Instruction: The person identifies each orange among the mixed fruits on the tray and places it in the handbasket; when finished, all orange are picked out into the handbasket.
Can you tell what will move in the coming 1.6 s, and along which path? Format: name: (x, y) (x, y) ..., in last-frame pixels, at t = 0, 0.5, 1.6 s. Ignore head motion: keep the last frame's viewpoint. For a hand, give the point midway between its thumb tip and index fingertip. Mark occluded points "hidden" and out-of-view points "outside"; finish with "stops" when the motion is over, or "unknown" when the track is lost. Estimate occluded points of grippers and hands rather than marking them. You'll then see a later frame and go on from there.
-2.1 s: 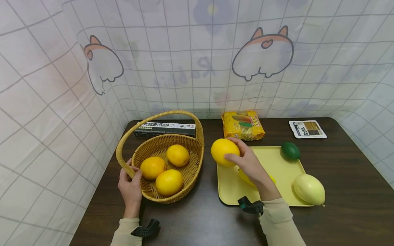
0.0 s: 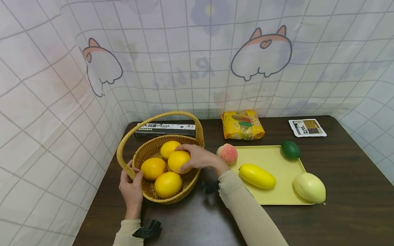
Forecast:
yellow-orange orange: (179, 162) (185, 170) (185, 170)
right hand: (178, 158) (177, 157) (185, 166)

